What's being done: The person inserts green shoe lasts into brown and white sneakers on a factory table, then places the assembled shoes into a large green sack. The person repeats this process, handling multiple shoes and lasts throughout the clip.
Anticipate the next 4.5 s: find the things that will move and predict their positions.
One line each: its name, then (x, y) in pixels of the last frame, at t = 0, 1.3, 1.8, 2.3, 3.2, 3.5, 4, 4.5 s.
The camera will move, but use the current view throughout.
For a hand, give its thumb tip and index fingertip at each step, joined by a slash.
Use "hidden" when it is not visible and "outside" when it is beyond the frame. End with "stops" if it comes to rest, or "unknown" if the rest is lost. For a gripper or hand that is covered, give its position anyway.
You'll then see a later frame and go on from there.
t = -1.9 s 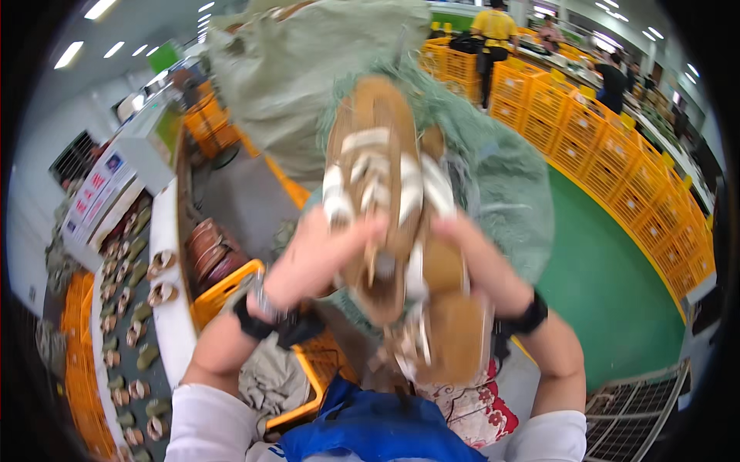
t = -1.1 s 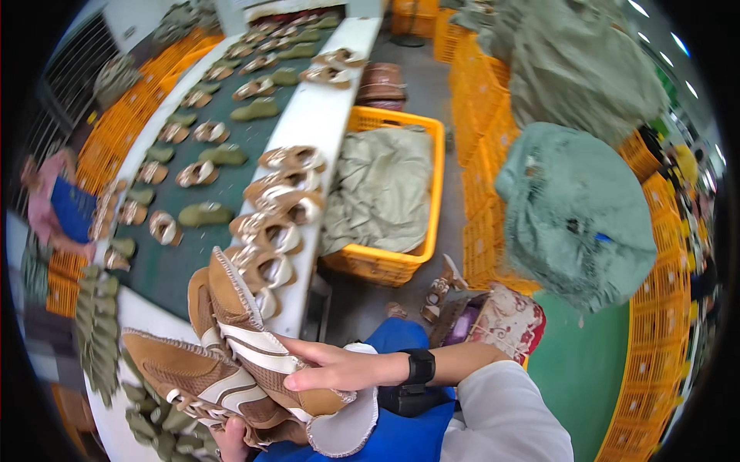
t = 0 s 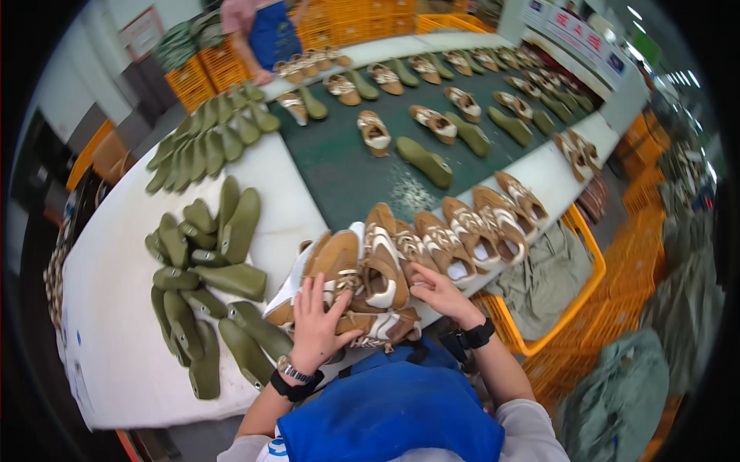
brown and white sneaker: (508, 367) (508, 367) (498, 367) (516, 369) (550, 333) (477, 262) (396, 184) (305, 149)
brown and white sneaker: (474, 370) (474, 370) (482, 363) (489, 359) (541, 327) (440, 323) (238, 202) (235, 132)
left hand: (358, 332)/(348, 293) (449, 359)/(458, 358) (451, 351)/(458, 352) (453, 367)/(458, 355) (498, 383)/(528, 374) (459, 368)/(451, 344) (318, 260)/(297, 253) (265, 187)/(249, 178)
right hand: (412, 291)/(412, 264) (466, 370)/(479, 379) (473, 368)/(485, 372) (513, 370)/(510, 373) (559, 348)/(562, 333) (507, 276)/(504, 270) (439, 246)/(392, 207) (367, 245)/(361, 232)

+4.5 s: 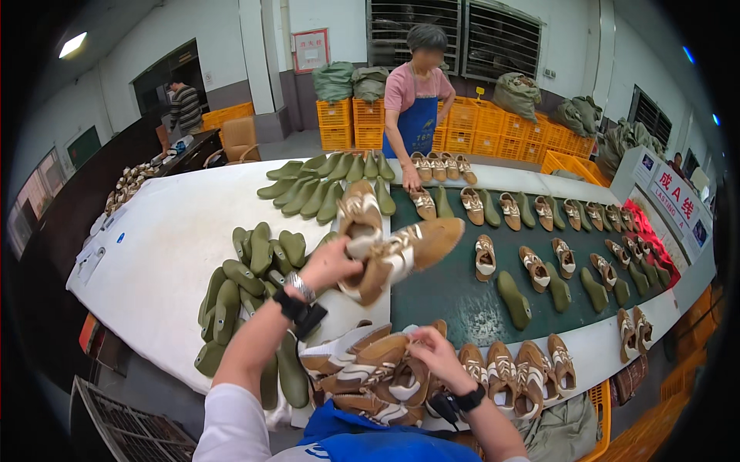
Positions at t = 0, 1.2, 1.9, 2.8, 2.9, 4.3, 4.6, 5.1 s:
brown and white sneaker: (405, 254) (338, 222) stops
brown and white sneaker: (361, 216) (291, 210) stops
brown and white sneaker: hidden (420, 360) (420, 360) (430, 346) (436, 344) (426, 359) (423, 346) (387, 345)
brown and white sneaker: hidden (368, 364) (368, 364) (368, 355) (357, 343) (396, 349) (385, 340) (343, 340)
left hand: (360, 264)/(352, 250) (204, 335)/(217, 309) outside/(343, 448) (359, 393)/(351, 356) (353, 384)/(344, 353) (384, 364)/(392, 354) (375, 363)/(386, 355) (333, 339)/(348, 334)
right hand: (411, 348)/(412, 336) (471, 433)/(466, 423) (407, 430)/(401, 403) (454, 375)/(440, 363) (459, 374)/(445, 362) (432, 380)/(443, 363) (440, 376)/(449, 354) (410, 369)/(413, 339)

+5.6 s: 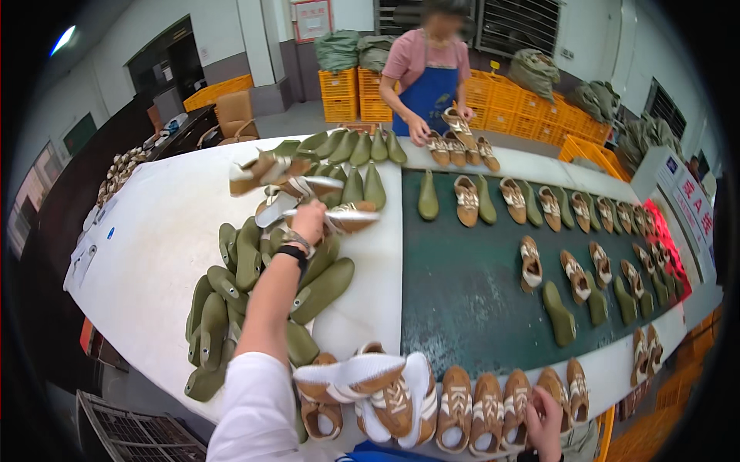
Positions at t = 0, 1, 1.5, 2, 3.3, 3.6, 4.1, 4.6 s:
brown and white sneaker: (264, 173) (303, 184) stops
brown and white sneaker: (349, 377) (349, 377) (349, 377) (349, 377) (349, 377) (348, 376) (347, 375) (413, 392)
green shoe last: (284, 397) (284, 397) (276, 400) outside (535, 306) (545, 323) stops
green shoe last: (256, 392) (256, 392) (256, 392) (256, 392) (438, 291) (464, 317) stops
left hand: (319, 219)/(322, 216) (284, 403)/(267, 377) (296, 402)/(280, 387) (261, 439)/(253, 413) (435, 311)/(430, 291) (445, 312)/(445, 287) (354, 393)/(348, 370) (391, 398)/(404, 378)
right hand: (529, 408)/(534, 393) (407, 442)/(398, 431) (336, 455)/(321, 439) (377, 455)/(363, 437) (525, 336)/(532, 313) (521, 346)/(524, 326) (416, 424)/(418, 390) (427, 424)/(441, 383)

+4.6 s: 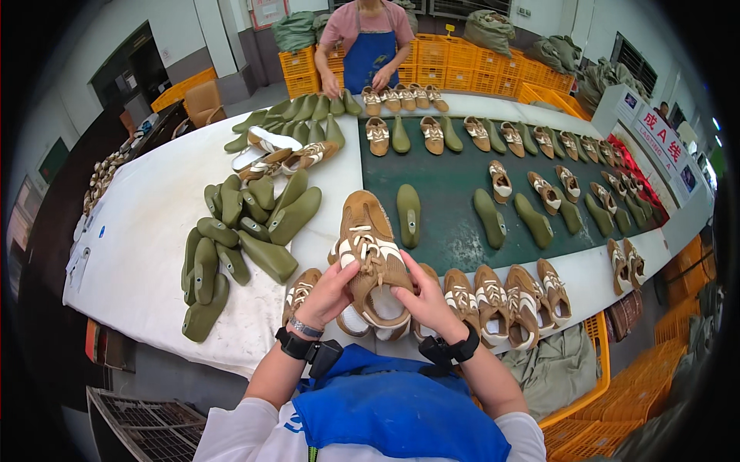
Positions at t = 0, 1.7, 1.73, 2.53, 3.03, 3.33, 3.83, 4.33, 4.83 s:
brown and white sneaker: (372, 256) (312, 160) stops
brown and white sneaker: hidden (358, 223) (349, 215) (287, 155) (287, 155) (287, 155) hidden hidden hidden
brown and white sneaker: (345, 307) (345, 307) (345, 307) (344, 298) (346, 300) (372, 285) (395, 289) (402, 276) (414, 284)
left hand: (353, 260)/(364, 251) (337, 246)/(340, 242) (332, 239)/(335, 234) (367, 317)/(349, 281) (357, 327)/(338, 303) (368, 331)/(363, 291) (370, 307)/(376, 277) (394, 300)/(402, 281) (388, 307)/(395, 308)
right hand: (392, 290)/(398, 252) (400, 308)/(395, 297) (402, 310)/(398, 299) (422, 322)/(420, 312) (391, 332)/(386, 316) (382, 310)/(384, 275) (402, 307)/(408, 274) (417, 298)/(424, 275) (429, 295)/(437, 274)

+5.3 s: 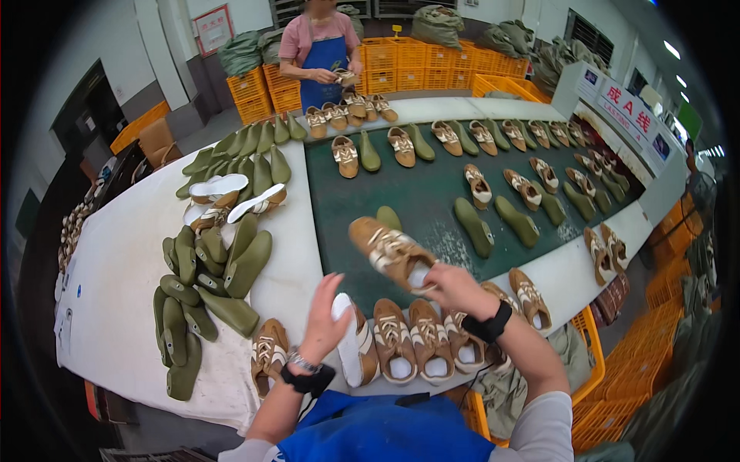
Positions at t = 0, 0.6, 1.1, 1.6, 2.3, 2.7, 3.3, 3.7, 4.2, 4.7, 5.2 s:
brown and white sneaker: (395, 254) (447, 189) stops
brown and white sneaker: (269, 356) (273, 352) (324, 314) (335, 331) (343, 330) (330, 312) (374, 217) (384, 206) stops
green shoe last: (229, 310) (229, 310) (229, 310) (229, 310) (229, 310) (229, 310) (229, 310) (231, 307) (267, 337) (306, 334) (301, 330)
left hand: (348, 310)/(338, 280) (288, 380)/(252, 356) (330, 352)/(301, 320) (318, 348)/(313, 337) (339, 345)/(338, 315) (313, 317)/(310, 300) (283, 349)/(271, 332) (248, 305)/(219, 312) (259, 342)/(267, 333) (309, 329)/(297, 306) (258, 271)/(246, 254)
right hand: (426, 292)/(427, 286) (437, 243)/(428, 228) (330, 354)/(342, 297) (352, 349)/(346, 330) (359, 341)/(349, 311) (339, 364)/(330, 345) (385, 241)/(386, 217) (390, 307)/(382, 293) (409, 357)/(403, 343) (364, 386)/(361, 370) (363, 381)/(365, 363)

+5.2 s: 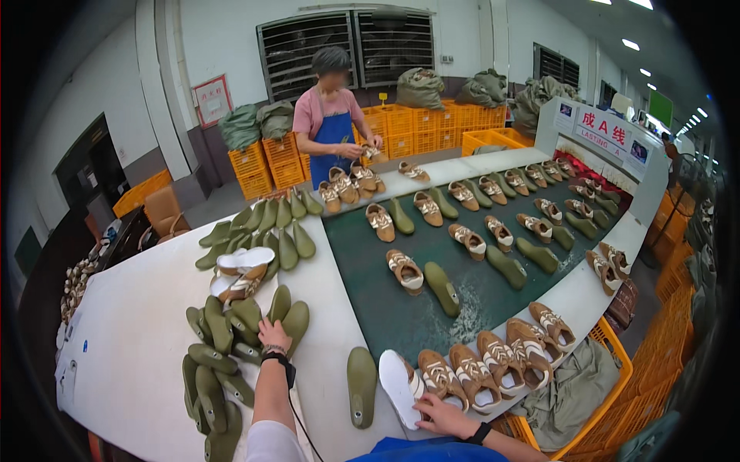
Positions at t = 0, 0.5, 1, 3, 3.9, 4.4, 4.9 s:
brown and white sneaker: (401, 388) (403, 387) (407, 385) (384, 374) (400, 376) (436, 336) (471, 341)
green shoe last: (362, 387) (362, 387) (362, 387) (362, 387) (362, 387) (371, 382) (396, 325)
green shoe last: (294, 326) (295, 326) (339, 391) stops
green shoe last: (280, 304) (279, 307) (312, 374) (314, 402) stops
left hand: (290, 340)/(277, 324) (301, 331)/(288, 325) (325, 383)/(312, 379) (394, 399)/(375, 369) (388, 390)/(380, 383) (388, 406)/(372, 383) (407, 339)/(396, 326)
right hand: (417, 426)/(415, 409) (423, 425)/(421, 407) (422, 424)/(417, 407) (416, 402)/(409, 374) (417, 425)/(413, 407) (456, 389)/(456, 377) (477, 399)/(482, 386)

